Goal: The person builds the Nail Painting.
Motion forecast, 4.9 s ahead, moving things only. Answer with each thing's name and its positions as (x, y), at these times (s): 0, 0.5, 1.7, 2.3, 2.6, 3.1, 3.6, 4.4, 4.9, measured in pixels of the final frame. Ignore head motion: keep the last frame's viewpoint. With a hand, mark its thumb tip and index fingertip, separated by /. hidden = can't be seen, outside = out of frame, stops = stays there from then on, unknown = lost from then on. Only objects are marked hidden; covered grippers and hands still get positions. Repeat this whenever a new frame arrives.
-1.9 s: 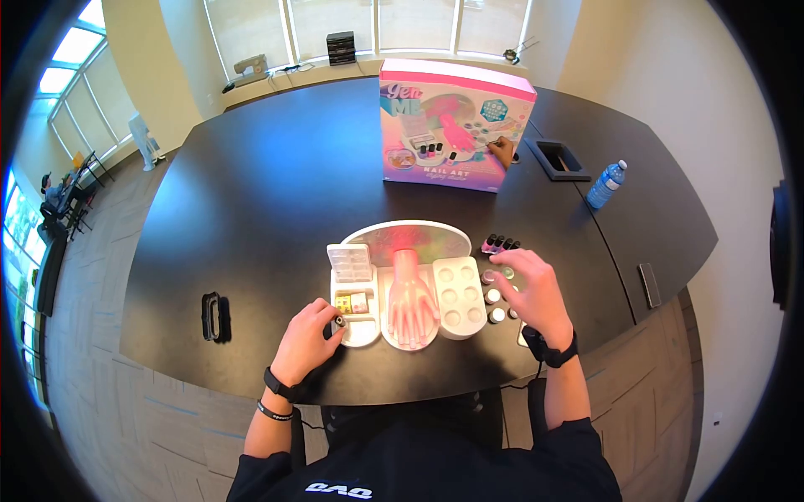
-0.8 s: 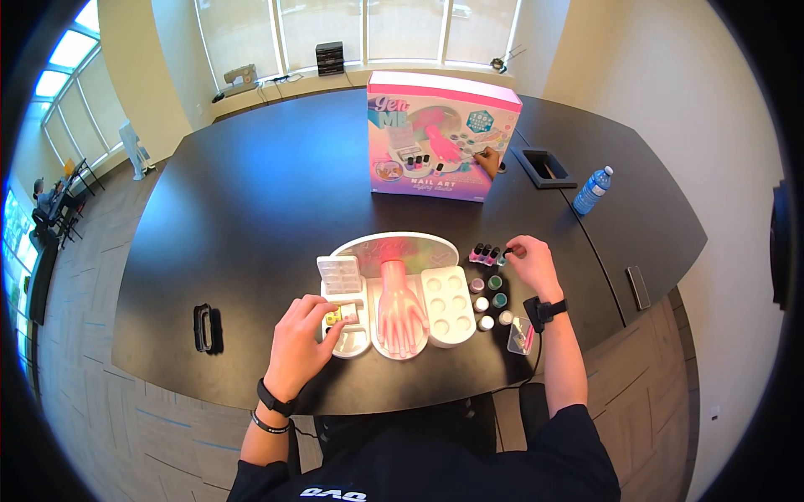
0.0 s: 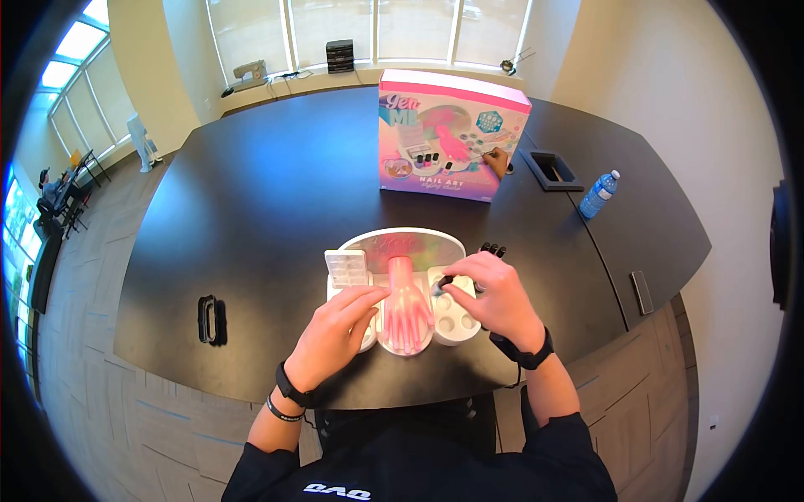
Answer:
teal nail polish bottle: (441, 285) (381, 309) (345, 325) stops
light pink nail polish bottle: (485, 248) (485, 248) (485, 248) (485, 248) (485, 248) (485, 248) (481, 252) (480, 250) (430, 289)
left hand: (376, 312)/(386, 290) (373, 322)/(377, 295) (347, 331)/(347, 318) (343, 333)/(344, 320) (343, 335)/(343, 320) (342, 338)/(344, 319) (345, 337)/(347, 314) (359, 320)/(358, 301) (395, 324)/(398, 289)
right hand: (447, 285)/(448, 271) (386, 313)/(383, 297) (427, 313)/(425, 301) (436, 319)/(436, 305) (453, 300)/(455, 286) (502, 250)/(505, 234) (485, 251)/(488, 236) (482, 248)/(488, 239) (434, 295)/(435, 275)

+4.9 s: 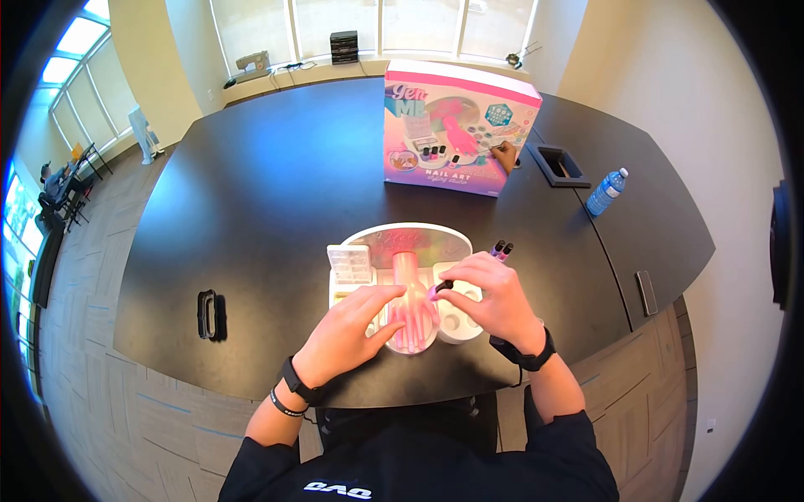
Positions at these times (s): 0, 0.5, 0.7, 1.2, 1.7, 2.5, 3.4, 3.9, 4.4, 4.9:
light pink nail polish bottle: (438, 290) (406, 312) (390, 310) (357, 320) stops
purple nail polish bottle: (505, 252) (505, 252) (505, 252) (505, 252) (505, 252) (505, 252) (501, 252) (516, 254) (462, 301) (417, 319)
left hand: (400, 323)/(404, 287) (404, 326)/(404, 288) (391, 322)/(393, 292) (361, 326)/(362, 316) (362, 330)/(361, 319) (359, 332)/(360, 317) (357, 338)/(358, 314) (363, 327)/(355, 300) (383, 318)/(383, 290) (402, 331)/(403, 302)
right hand: (441, 293)/(442, 273) (407, 322)/(404, 300) (408, 317)/(405, 294) (446, 303)/(446, 285) (482, 285)/(483, 274) (512, 253)/(513, 238) (503, 247)/(503, 238) (519, 249)/(521, 238) (464, 296)/(467, 277) (416, 325)/(412, 307)

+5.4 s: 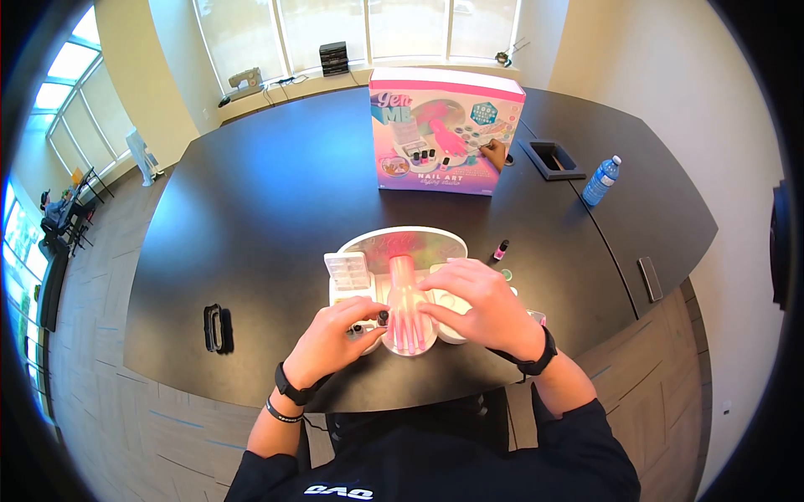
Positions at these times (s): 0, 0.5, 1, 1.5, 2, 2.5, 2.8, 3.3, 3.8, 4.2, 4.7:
purple nail polish bottle: (382, 318) (365, 327) stops
hot pink nail polish bottle: (500, 251) (500, 251) (500, 251) (499, 251) (500, 252) (497, 255) (469, 268) (406, 314) (359, 324) (342, 336) (341, 341)
left hand: (383, 328)/(383, 309) (366, 333)/(367, 322) (367, 332)/(368, 322) (368, 334)/(369, 324) (368, 335)/(369, 321) (379, 332)/(372, 307) (391, 325)/(387, 302) (402, 328)/(402, 304) (375, 330)/(371, 313) (352, 343)/(348, 329) (346, 347)/(345, 334)
right hand: (423, 305)/(424, 284) (479, 267)/(483, 254) (490, 252)/(494, 240) (507, 250)/(504, 237) (507, 247)/(505, 238) (503, 250)/(503, 239) (479, 266)/(476, 255) (412, 316)/(405, 305) (410, 317)/(396, 297) (431, 316)/(423, 297) (446, 313)/(439, 295)

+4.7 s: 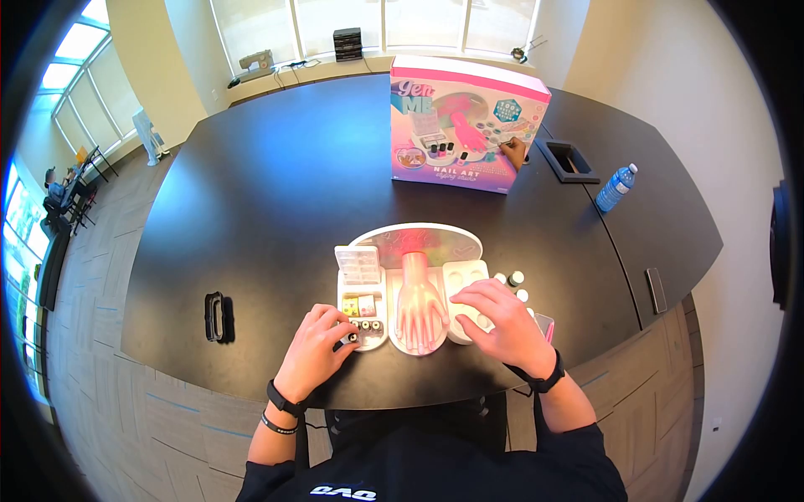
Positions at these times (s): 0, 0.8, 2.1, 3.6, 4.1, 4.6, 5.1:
purple glitter pot: (499, 279) (499, 279) (502, 273) (456, 277) stops
left hand: (354, 344)/(354, 331) (356, 340)/(354, 328) (358, 328)/(352, 311) (371, 331)/(368, 315) stops
right hand: (461, 316)/(455, 298) (519, 268)/(519, 253) (504, 278)/(501, 267) (457, 281)/(457, 274) (460, 283)/(459, 273) (502, 270)/(501, 258) (516, 275)/(517, 261)

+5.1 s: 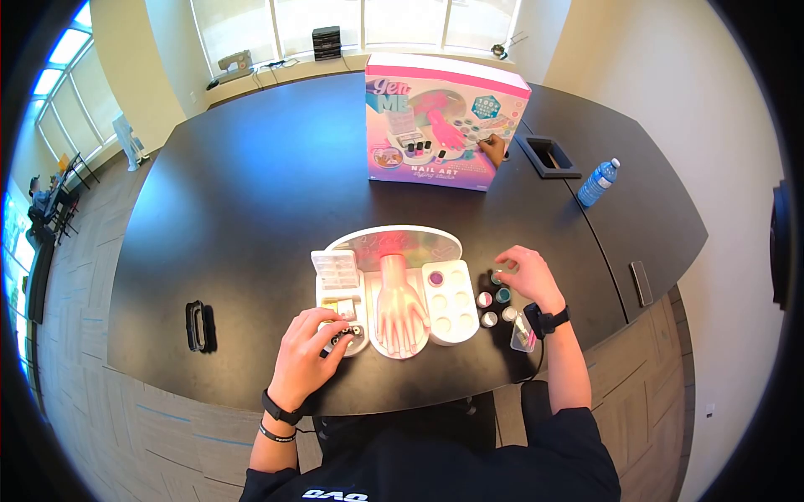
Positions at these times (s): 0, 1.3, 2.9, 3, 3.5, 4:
green glitter pot: (498, 276) (502, 271) (459, 274) stops
right hand: (498, 273)/(498, 260) (502, 279)/(503, 264) (461, 283)/(459, 269) (461, 282)/(459, 269) (466, 283)/(462, 264) (483, 298)/(483, 284)

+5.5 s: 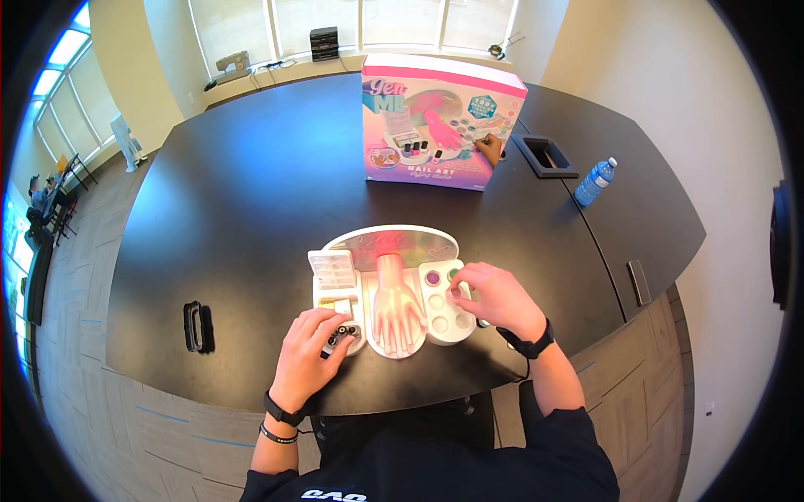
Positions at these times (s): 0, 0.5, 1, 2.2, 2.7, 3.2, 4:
pink glitter pot: (456, 294) (439, 298) stops
teal glitter pot: hidden hidden hidden (499, 293) (500, 294) (491, 287) (461, 296)
right hand: (454, 295)/(457, 285) (437, 301)/(440, 294) (439, 302)/(441, 297) (499, 294)/(498, 278) (500, 300)/(504, 287) (491, 293)/(494, 278) (464, 303)/(462, 286)

